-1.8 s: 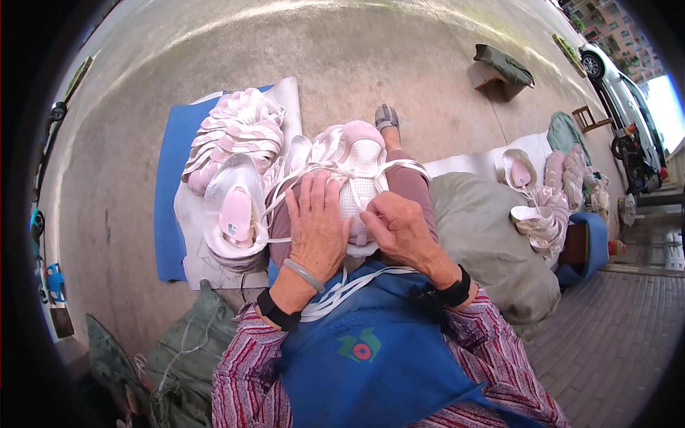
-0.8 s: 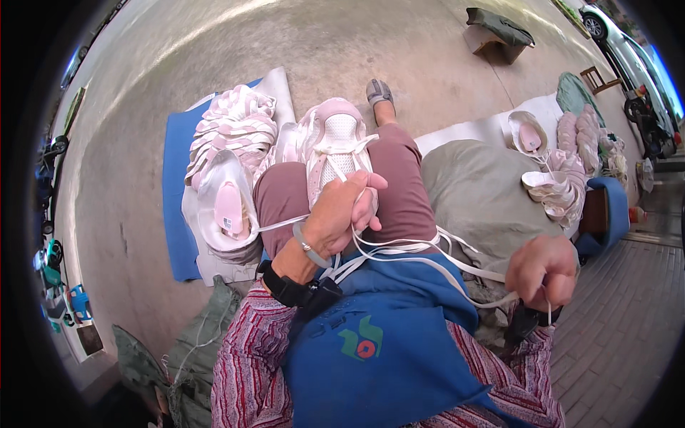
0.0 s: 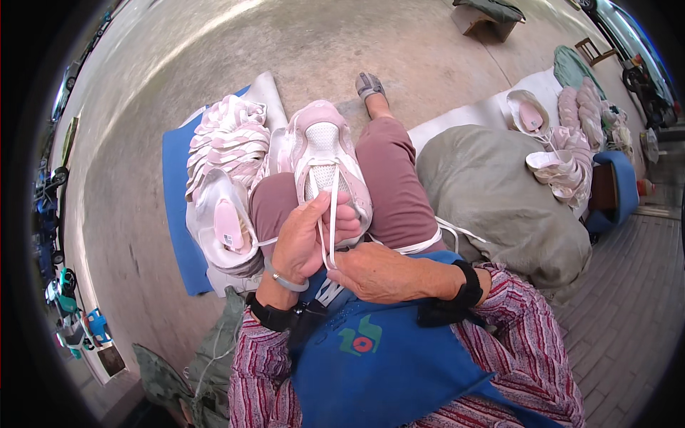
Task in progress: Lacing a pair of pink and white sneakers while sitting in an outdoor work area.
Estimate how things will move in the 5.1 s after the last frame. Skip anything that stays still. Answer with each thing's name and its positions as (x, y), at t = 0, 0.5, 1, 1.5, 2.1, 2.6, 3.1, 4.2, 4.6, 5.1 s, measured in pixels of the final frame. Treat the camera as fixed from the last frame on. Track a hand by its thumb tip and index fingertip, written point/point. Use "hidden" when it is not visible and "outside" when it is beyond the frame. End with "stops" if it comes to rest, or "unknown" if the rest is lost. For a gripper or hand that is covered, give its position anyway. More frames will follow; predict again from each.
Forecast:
flat white shoelace: (334, 198) (335, 193) (325, 197) (297, 185) (275, 176) (346, 230) (343, 205) (331, 208) (321, 173) (333, 167)
left hand: (324, 196)/(347, 203) (329, 209)/(341, 219) (318, 228)/(324, 235) (266, 212)/(287, 229) (152, 226)/(154, 242) (393, 337)/(397, 343) (344, 246)/(372, 244) (339, 231)/(350, 247) (209, 249)/(221, 279) (126, 328)/(126, 323)
right hand: (337, 279)/(343, 274) (341, 164)/(346, 158) (349, 157)/(352, 160) (352, 183)/(347, 159) (375, 238)/(368, 238) (349, 209)/(341, 191) (354, 222)/(343, 235) (331, 210)/(322, 203) (374, 180)/(369, 192) (446, 133)/(445, 137)

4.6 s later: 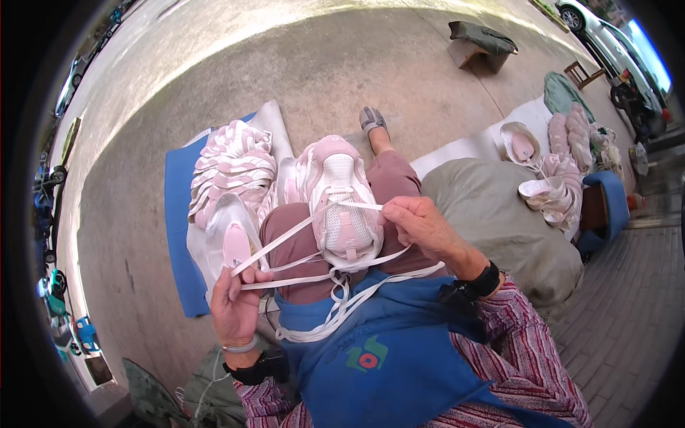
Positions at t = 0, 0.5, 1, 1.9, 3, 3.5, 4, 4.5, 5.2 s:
flat white shoelace: (337, 203) (344, 198) (341, 200) (342, 202) (341, 200) (342, 198) (343, 192) (340, 192) (349, 187)
left hand: (223, 270)/(234, 300) (123, 340)/(123, 335) (194, 273)/(191, 251) (305, 212)/(303, 211) (313, 201)/(308, 204) (315, 197)/(312, 201) (323, 200)/(317, 194) (328, 213)/(315, 187) (317, 212)/(317, 193)
right hand: (385, 211)/(380, 222) (447, 167)/(446, 170) (413, 229)/(411, 224) (401, 232)/(400, 229) (374, 197)/(373, 197) (366, 194)/(370, 187) (367, 212)/(365, 193) (362, 206)/(358, 197) (328, 211)/(332, 203)

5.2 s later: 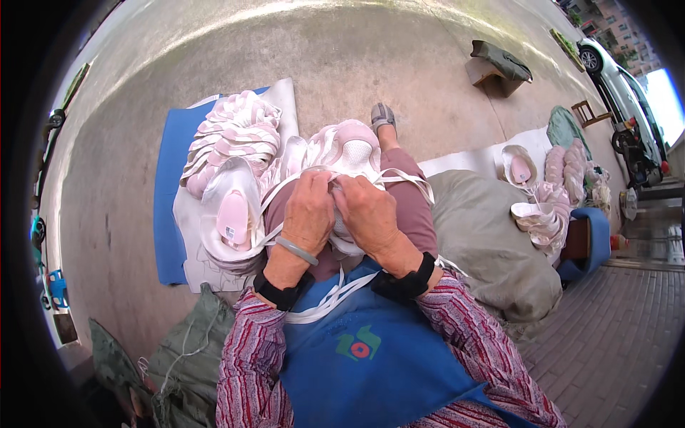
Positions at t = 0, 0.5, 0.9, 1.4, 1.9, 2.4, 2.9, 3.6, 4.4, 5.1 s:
flat white shoelace: (362, 174) (349, 186) (371, 226) (392, 237) (360, 215) (356, 225) (355, 226) (356, 194) (347, 225) (353, 220)
left hand: (325, 193)/(329, 174) (322, 206)/(329, 218) (397, 265)/(399, 273) (379, 273)/(391, 280) (360, 224)/(373, 240) (340, 246)/(348, 270) (375, 279)/(372, 279) (343, 184)/(341, 180) (332, 180)/(325, 192) (339, 220)/(354, 227)
right hand: (337, 194)/(342, 187) (364, 289)/(372, 286) (412, 253)/(397, 264) (431, 302)/(418, 314) (388, 234)/(389, 226) (374, 186)/(377, 190) (355, 241)/(362, 219) (366, 221)/(362, 190) (372, 257)/(373, 261) (374, 287)/(369, 281)

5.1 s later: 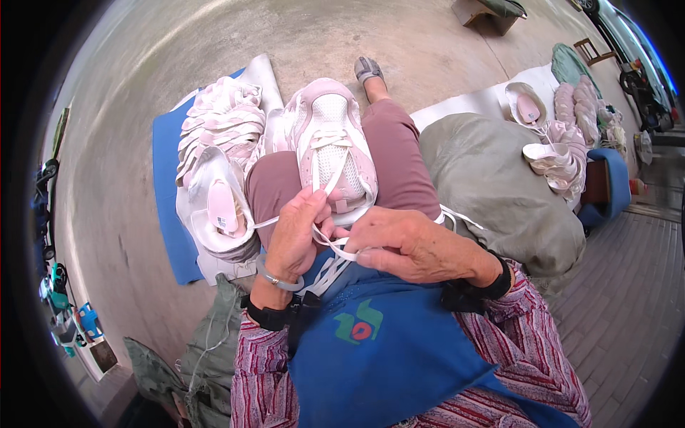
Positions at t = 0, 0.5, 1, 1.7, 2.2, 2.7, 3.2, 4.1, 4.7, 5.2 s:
flat white shoelace: (332, 187) (353, 198) (349, 196) (344, 176) (333, 156) stops
left hand: (320, 190)/(339, 193) (361, 218)/(375, 235) (359, 226)/(370, 245) (350, 253)/(360, 246) (171, 265)/(184, 272) (111, 293)/(113, 293) (201, 216)/(202, 198) (263, 182)/(268, 173) (295, 182)/(298, 179) (298, 164)/(299, 163)
right hand: (363, 261)/(357, 253) (360, 195)/(351, 200) (363, 193)/(358, 195) (373, 196)/(372, 203) (445, 168)/(437, 175) (451, 169)/(454, 177) (374, 167)/(373, 158) (413, 220)/(408, 212) (398, 194)/(397, 188) (378, 160)/(379, 156)

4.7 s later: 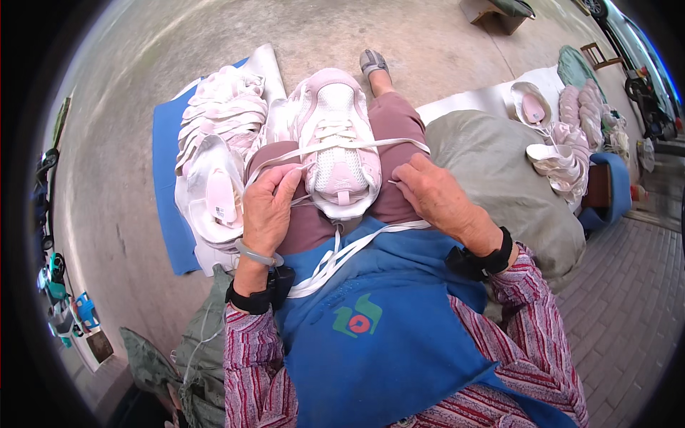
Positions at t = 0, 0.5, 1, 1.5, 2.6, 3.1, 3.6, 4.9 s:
left hand: (296, 173)/(298, 170) (300, 155)/(301, 154) (302, 148)/(301, 150) (311, 161)/(302, 143) (306, 161)/(305, 143) (319, 183)/(323, 168) (327, 181)/(329, 174) (324, 160)/(323, 154)
right hand: (401, 188)/(399, 182) (381, 153)/(382, 149) (372, 143)/(377, 146) (360, 170)/(369, 152) (328, 168)/(330, 155) (341, 197)/(345, 194) (368, 176)/(372, 167) (355, 167)/(356, 160)

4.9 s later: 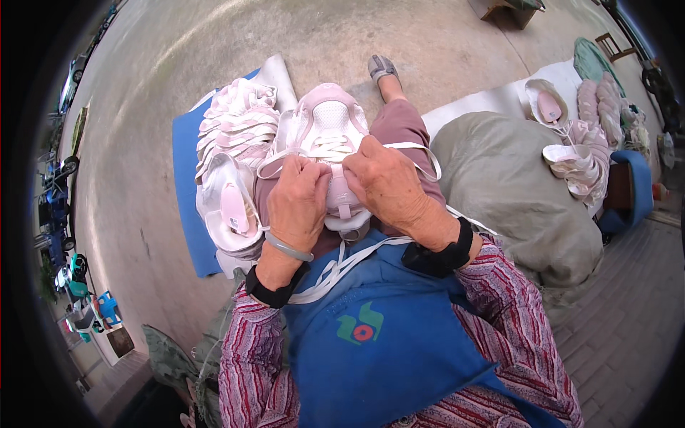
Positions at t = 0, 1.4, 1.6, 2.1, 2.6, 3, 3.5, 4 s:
flat white shoelace: (333, 152) (334, 149) (336, 154) (330, 166) (337, 157) stops
left hand: (325, 175)/(323, 170) (331, 172)/(327, 165) (341, 180)/(343, 167) (453, 291)/(457, 284) (322, 172)/(319, 166) (324, 179)/(319, 176) (331, 175)/(326, 170) (328, 175)/(326, 170)
right hand: (356, 180)/(357, 174) (354, 171)/(357, 169) (366, 176)/(364, 173) (375, 165)/(368, 155) (361, 171)/(366, 167) (361, 179)/(360, 175) (362, 171)/(366, 168) (354, 174)/(353, 171)

